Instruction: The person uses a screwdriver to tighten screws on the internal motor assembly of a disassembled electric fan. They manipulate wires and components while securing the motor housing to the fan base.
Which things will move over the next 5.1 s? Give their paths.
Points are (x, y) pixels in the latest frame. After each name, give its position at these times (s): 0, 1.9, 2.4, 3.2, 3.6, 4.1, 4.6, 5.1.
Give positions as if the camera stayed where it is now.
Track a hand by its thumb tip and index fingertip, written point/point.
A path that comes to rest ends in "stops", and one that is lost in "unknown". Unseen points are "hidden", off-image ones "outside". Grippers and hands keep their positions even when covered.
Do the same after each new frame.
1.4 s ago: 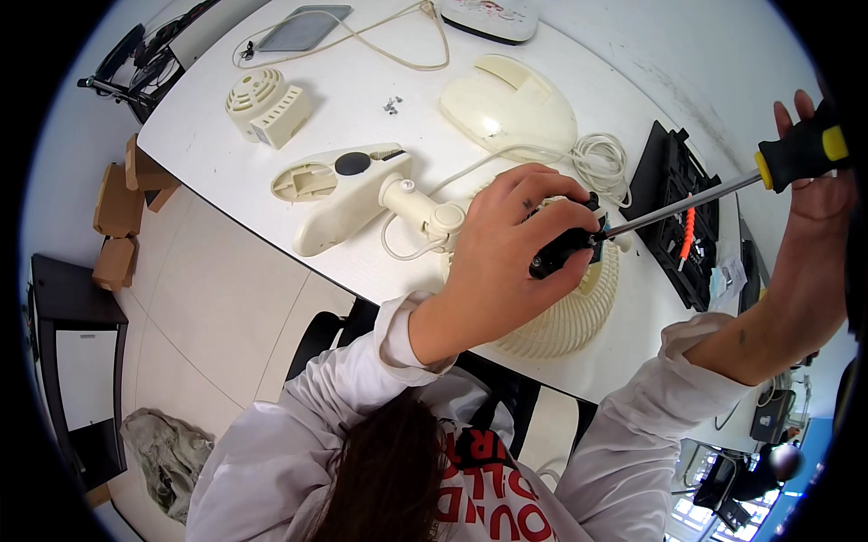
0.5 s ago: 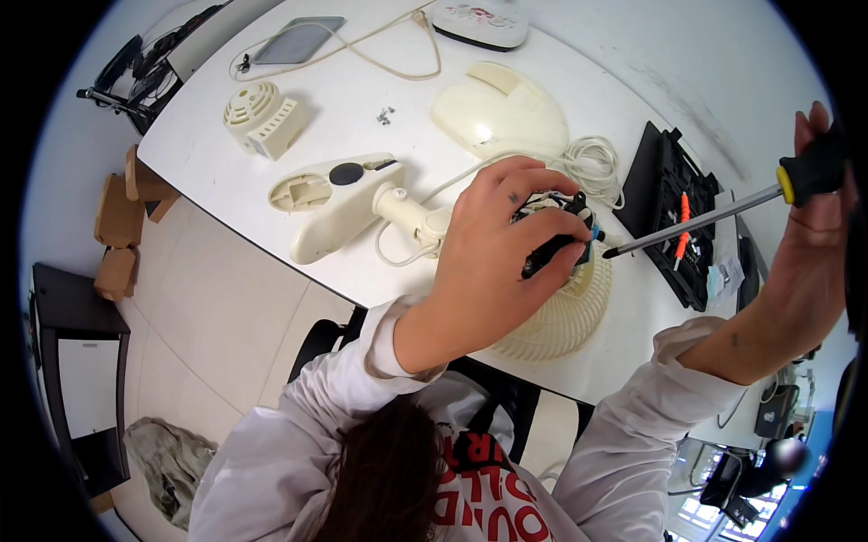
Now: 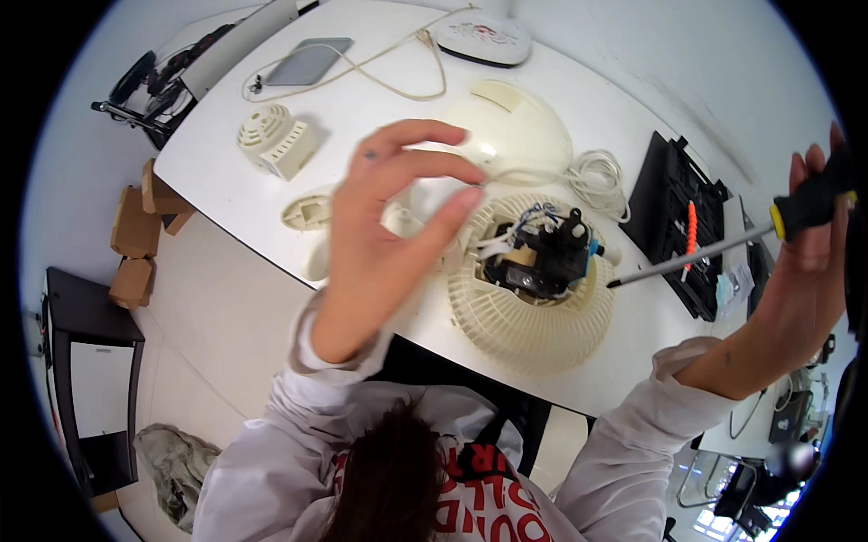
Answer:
black and yellow screwdriver: (762, 230) (757, 280) (752, 246) (739, 219) (736, 202) (685, 142) (672, 136) (662, 129)
left hand: (461, 201)/(467, 181) (497, 343)/(525, 329) (529, 300)/(544, 239) (528, 302)/(553, 240) (527, 303)/(548, 240) (578, 267)/(581, 200) (571, 233)/(573, 183) (556, 197)/(571, 183)

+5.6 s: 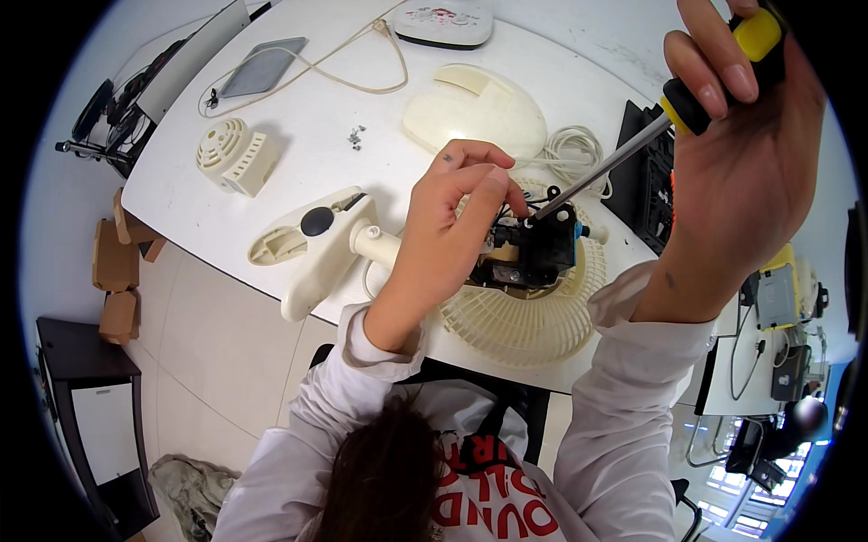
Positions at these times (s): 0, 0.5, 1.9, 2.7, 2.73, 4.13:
black and yellow screwdriver: (660, 123) (666, 128) (651, 102) (669, 126) (649, 110) (656, 110)
left hand: (498, 177)/(517, 207) (515, 183)/(538, 193) (527, 245)/(537, 219) (528, 242)/(538, 218) (528, 242)/(538, 218) (513, 227)/(527, 210)

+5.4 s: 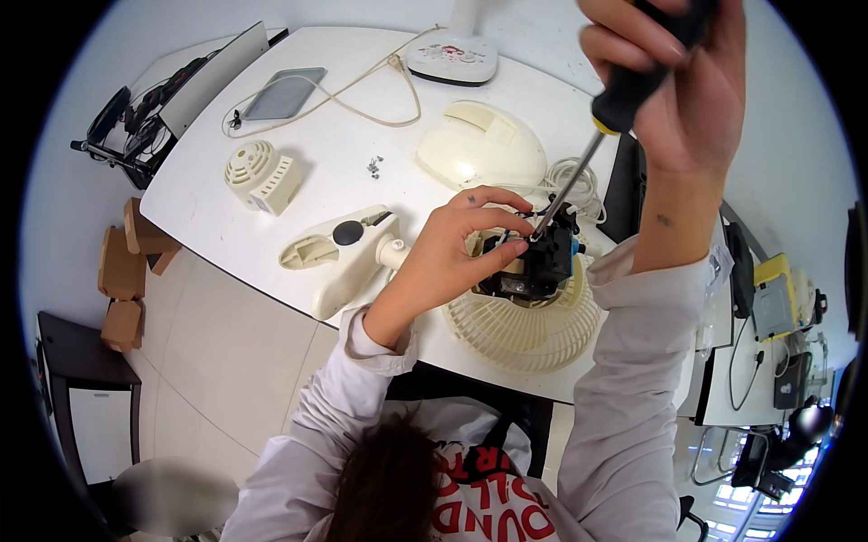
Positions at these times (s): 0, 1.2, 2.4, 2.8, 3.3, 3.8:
black and yellow screwdriver: (604, 130) (631, 147) stops
left hand: (522, 251)/(529, 236) (670, 93)/(669, 69) (700, 81)/(714, 105) (711, 110)/(698, 76) (676, 138)/(683, 88) (664, 121)/(687, 80)

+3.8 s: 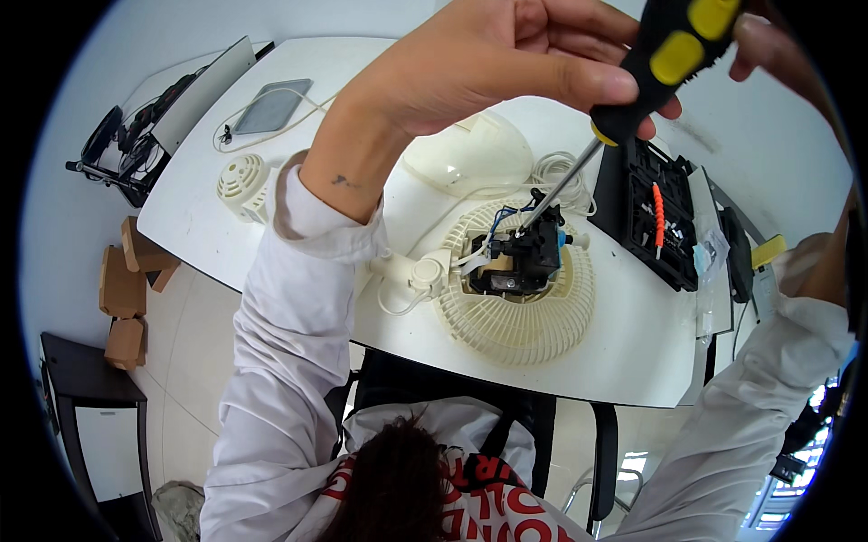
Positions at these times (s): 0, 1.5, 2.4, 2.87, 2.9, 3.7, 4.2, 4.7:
black and yellow screwdriver: (606, 133) (611, 127) (604, 122) (605, 118) (608, 117) (607, 110) (648, 56) (637, 142)
small silver screw: hidden hidden hidden (519, 228) (519, 228) (518, 229) (470, 175) hidden
left hand: (631, 101)/(658, 61) (702, 105)/(681, 85) (646, 125)/(666, 75) (510, 239)/(497, 221) (510, 238)/(497, 222) (511, 244)/(500, 223) (461, 186)/(456, 175) (362, 188)/(364, 176)
right hand: outside (737, 6)/outside (740, 18)/outside (732, 21)/outside (730, 21)/outside (723, 14)/outside (754, 20)/outside (723, 46)/(697, 8)

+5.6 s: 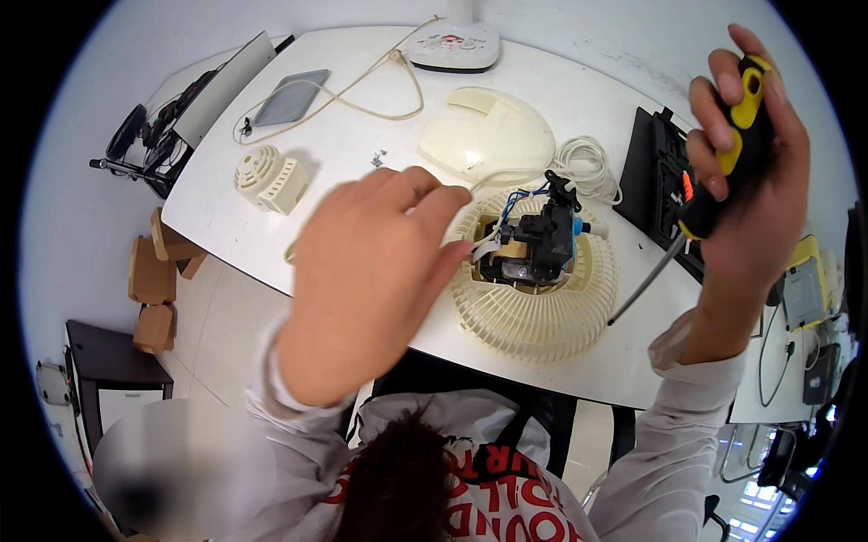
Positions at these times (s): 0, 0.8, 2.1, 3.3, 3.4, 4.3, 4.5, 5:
black and yellow screwdriver: (690, 228) (715, 256) (658, 273) (674, 279) (670, 279) (597, 247) (664, 278) (699, 304)
left hand: (458, 246)/(466, 204) (522, 235)/(525, 215) (527, 241)/(528, 220) (526, 244)/(526, 221) (525, 244)/(527, 220) (532, 270)/(533, 231) (523, 277)/(510, 219) (499, 308)/(500, 245)

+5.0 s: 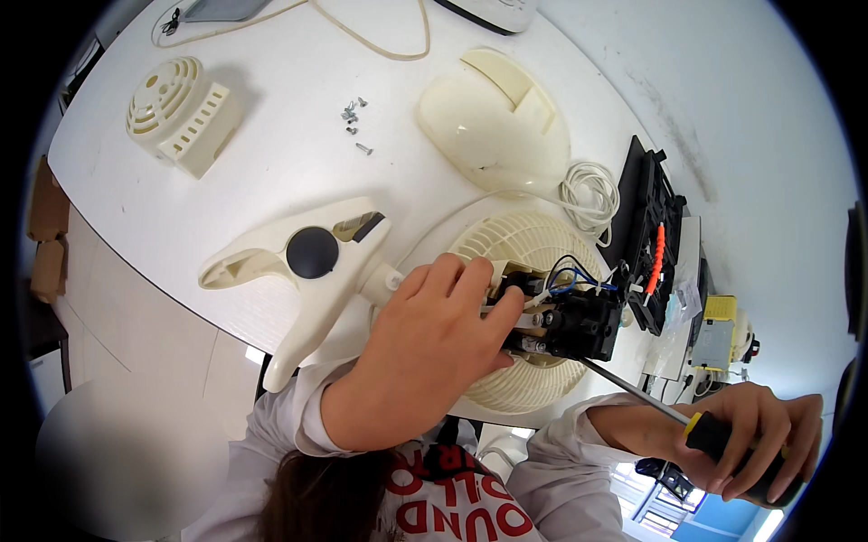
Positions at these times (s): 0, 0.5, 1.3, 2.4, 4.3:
black and yellow screwdriver: (693, 425) (694, 421) (670, 422) (593, 472) (588, 433)
cream clip fan with exposed motor: (510, 314) (515, 314) (518, 315) (530, 310) (552, 350)
left hand: (489, 361)/(511, 296) (489, 359)/(512, 297) (480, 341)/(506, 290) (442, 313)/(475, 284) (417, 480)/(441, 458)

